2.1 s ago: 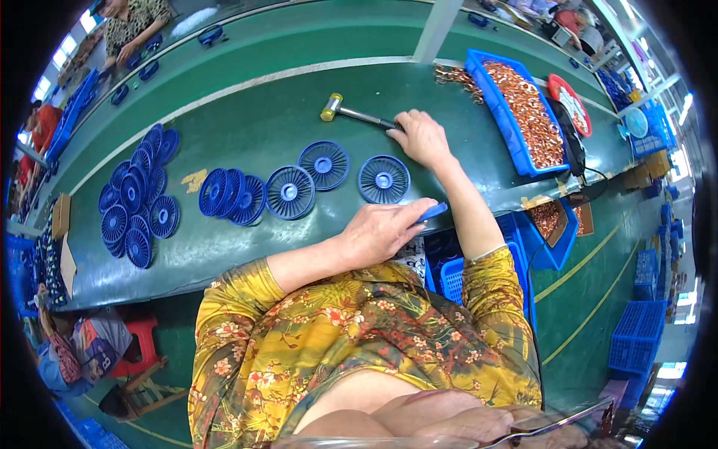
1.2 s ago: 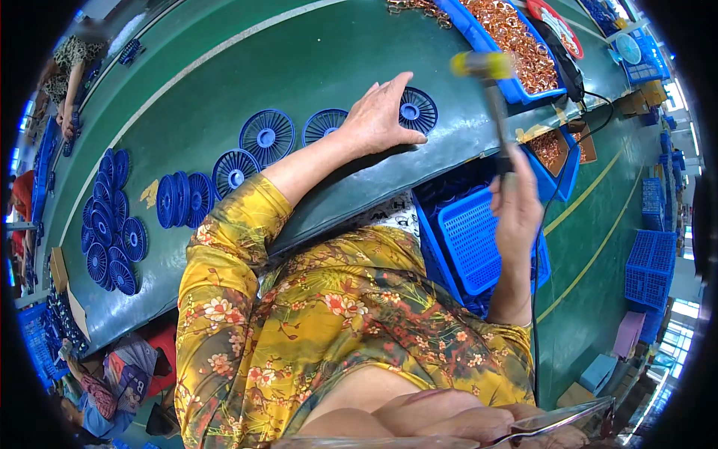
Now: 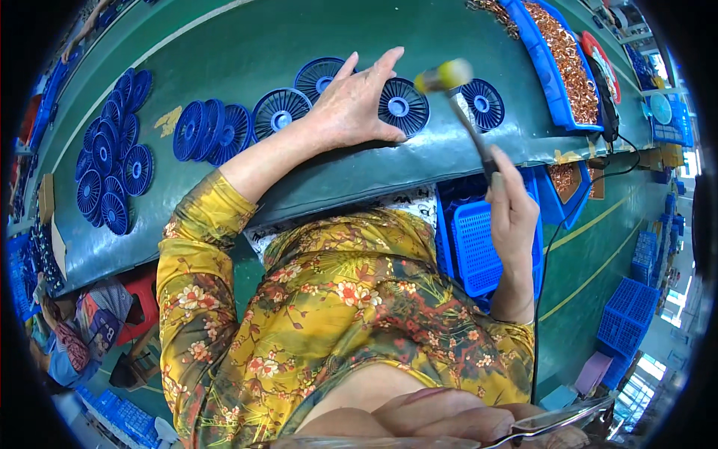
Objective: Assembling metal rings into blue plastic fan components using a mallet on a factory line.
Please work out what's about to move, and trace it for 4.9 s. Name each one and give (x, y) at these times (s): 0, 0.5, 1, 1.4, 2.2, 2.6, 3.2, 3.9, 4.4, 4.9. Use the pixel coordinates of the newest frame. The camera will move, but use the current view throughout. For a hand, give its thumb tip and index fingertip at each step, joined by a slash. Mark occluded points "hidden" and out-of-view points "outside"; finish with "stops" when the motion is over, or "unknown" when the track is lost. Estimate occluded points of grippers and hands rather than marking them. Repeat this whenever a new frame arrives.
yellow-headed mallet: (468, 123) (476, 78) (434, 71) (357, 132) (359, 144) (402, 80) (361, 150) (353, 155) (344, 200) (299, 143)
blue fan grille: (398, 108) (471, 74) stops
blue fan grille: (322, 81) (346, 86) (424, 93) stops
blue fan grille: (280, 117) (280, 117) (295, 123) (317, 20) stops
blue fan grille: (190, 130) (190, 130) (190, 130) (190, 130) (191, 155) (306, 139) (327, 68) stops
blue fan grille: (210, 129) (210, 129) (210, 129) (210, 129) (210, 129) (210, 129) (210, 129) (305, 149) (310, 99) (310, 99)
blue fan grille: (231, 135) (231, 135) (231, 135) (231, 135) (231, 135) (231, 135) (231, 135) (231, 135) (219, 143) (249, 155)
left hand: (401, 138)/(400, 50) (354, 113)/(343, 25) (295, 152)/(282, 60) (223, 174)/(194, 88) (236, 175)/(187, 123) (331, 163)/(303, 106) (262, 155)/(183, 120) (326, 176)/(270, 108) (246, 150)/(178, 119) (275, 177)/(202, 126)
right hand: (490, 183)/(492, 152) (497, 145)/(496, 114) (471, 140)/(464, 105) (412, 176)/(399, 147) (415, 163)/(403, 152) (457, 136)/(443, 109) (418, 185)/(404, 159) (408, 183)/(394, 153) (402, 206)/(385, 183) (347, 163)/(333, 142)

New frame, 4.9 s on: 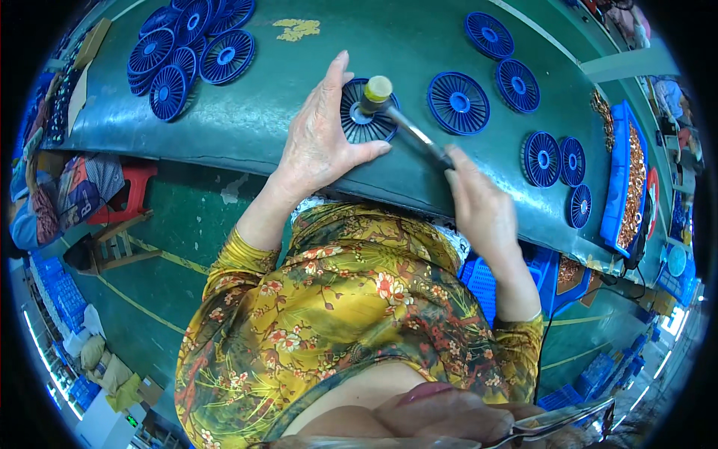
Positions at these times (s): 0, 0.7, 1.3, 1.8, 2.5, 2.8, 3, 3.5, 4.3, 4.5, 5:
yellow-headed mallet: (413, 130) (563, 181) outside (534, 89) stops
blue fan grille: (366, 112) (448, 155) hidden hidden hidden hidden hidden hidden hidden hidden hidden
handful of copper rings: hidden hidden hidden hidden (632, 155) (631, 163) (635, 167) (642, 164) (587, 118) (590, 124) (590, 124)
left hand: (378, 148)/(342, 55) (407, 190)/(445, 135) outside outside (636, 142)/(634, 130) (634, 161)/(628, 143) (639, 166)/(631, 150) (653, 162)/(647, 155) (579, 110)/(578, 90) (573, 102)/(573, 82) (491, 230)/(502, 228)
right hand: (452, 176)/(451, 151) (548, 209)/(564, 217) (497, 7)/(516, 9) (530, 111)/(541, 107) (634, 159)/(636, 169) (636, 167)/(629, 178) (637, 171)/(629, 176) (652, 168)/(645, 159) (595, 113)/(597, 113) (617, 138)/(620, 137) (605, 172)/(616, 165)

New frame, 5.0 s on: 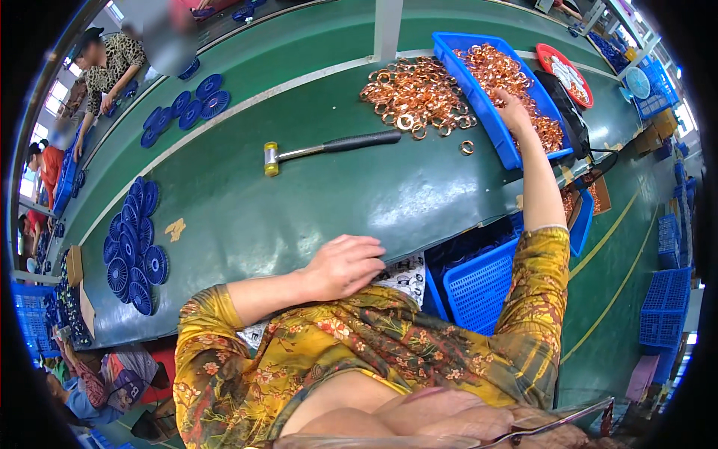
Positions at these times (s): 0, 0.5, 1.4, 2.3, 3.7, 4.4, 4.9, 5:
blue fan grille: hidden hidden hidden hidden (254, 227) (264, 226) (307, 221) (313, 216)
left hand: (374, 270)/(380, 262) (380, 265)/(384, 258) (365, 242)/(368, 235) (158, 173)/(143, 174) (217, 233)/(234, 232) (255, 254)/(239, 219) (297, 245)/(284, 217) (311, 243)/(309, 214)
right hand: (487, 106)/(493, 88) (509, 86)/(521, 73) (424, 122)/(437, 116) (356, 193)/(366, 195) (273, 250)/(271, 245) (265, 249)/(253, 227) (362, 163)/(345, 150) (410, 134)/(403, 119)

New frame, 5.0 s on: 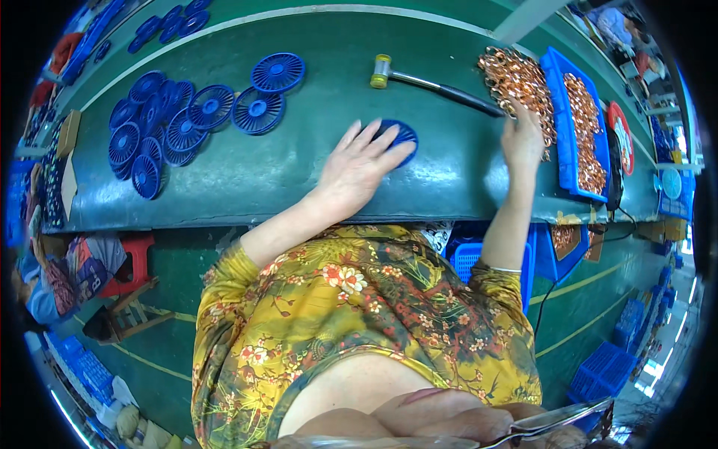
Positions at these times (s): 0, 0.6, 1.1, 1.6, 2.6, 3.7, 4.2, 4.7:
blue fan grille: (277, 73) (282, 68) (324, 93) (390, 131) (387, 154) (383, 147) (377, 176) (385, 175)
copper ring: hidden (498, 137) (509, 134) (442, 143) (396, 156) (390, 152) (390, 166) (389, 181)
left hand: (389, 170)/(406, 142) (293, 71)/(263, 44) (327, 104)/(311, 94) (369, 118)/(371, 121) (378, 145)/(385, 127) (374, 145)/(369, 123) (389, 183)/(384, 141) (385, 188)/(377, 142)
right hand: (509, 118)/(508, 103) (504, 128)/(507, 133) (504, 137)/(510, 138) (435, 157)/(446, 152) (394, 175)/(396, 158) (400, 174)/(393, 161) (394, 194)/(386, 167) (394, 178)/(399, 131)

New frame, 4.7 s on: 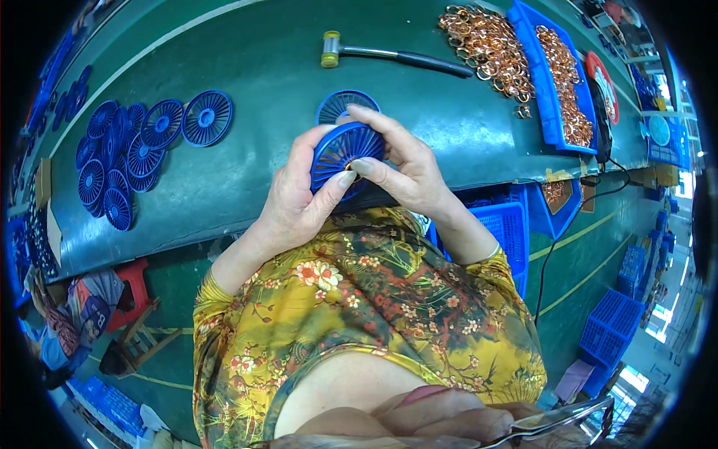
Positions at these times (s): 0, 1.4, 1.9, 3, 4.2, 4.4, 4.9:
blue fan grille: (348, 161) (252, 133) stops
blue fan grille: (208, 118) (205, 113) (305, 119) (312, 153) (321, 139) stops
blue fan grille: (163, 123) (163, 123) (163, 123) (163, 123) (172, 124) (154, 117) (284, 128)
copper ring: hidden (470, 102) (375, 122) (331, 148) hidden hidden hidden
copper ring: hidden hidden hidden hidden (469, 96) (422, 95) (321, 131)
left hand: (348, 177)/(332, 127) (215, 114)/(201, 98) (275, 105)/(296, 101) (327, 147)/(317, 115) (185, 133)/(161, 109) (160, 121)/(150, 115) (267, 122)/(283, 109)
right hand: (357, 164)/(353, 111) (464, 106)/(473, 108) (375, 136)/(383, 132) (336, 156)/(322, 128) (463, 101)/(466, 98) (415, 106)/(421, 100) (324, 146)/(328, 140)

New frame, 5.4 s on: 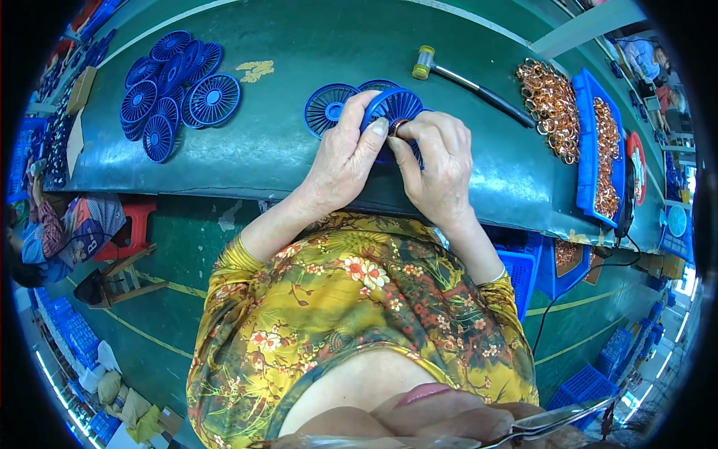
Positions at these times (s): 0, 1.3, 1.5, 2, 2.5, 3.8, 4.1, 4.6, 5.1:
blue fan grille: (392, 119) (487, 153) (484, 140) stops
blue fan grille: (213, 99) (213, 99) (213, 99) (214, 97) (276, 97) (394, 130) (392, 129) (389, 149) (397, 140)
copper ring: hidden hidden hidden (521, 124) (470, 139) (404, 131) (405, 132) (400, 150) (400, 149)
left hand: (382, 123)/(378, 94) (474, 169)/(497, 160) (476, 168)/(494, 148) (226, 96)/(190, 78) (276, 93)/(268, 90) (384, 146)/(373, 127) (388, 144)/(375, 117) (393, 144)/(390, 112) (392, 149)/(386, 118)
right hand: (397, 141)/(406, 131) (541, 122)/(547, 125) (544, 124)/(546, 128) (517, 130)/(520, 130) (459, 152)/(473, 152) (398, 145)/(404, 139) (400, 141)/(411, 130) (404, 156)/(404, 124) (402, 137)/(406, 121)

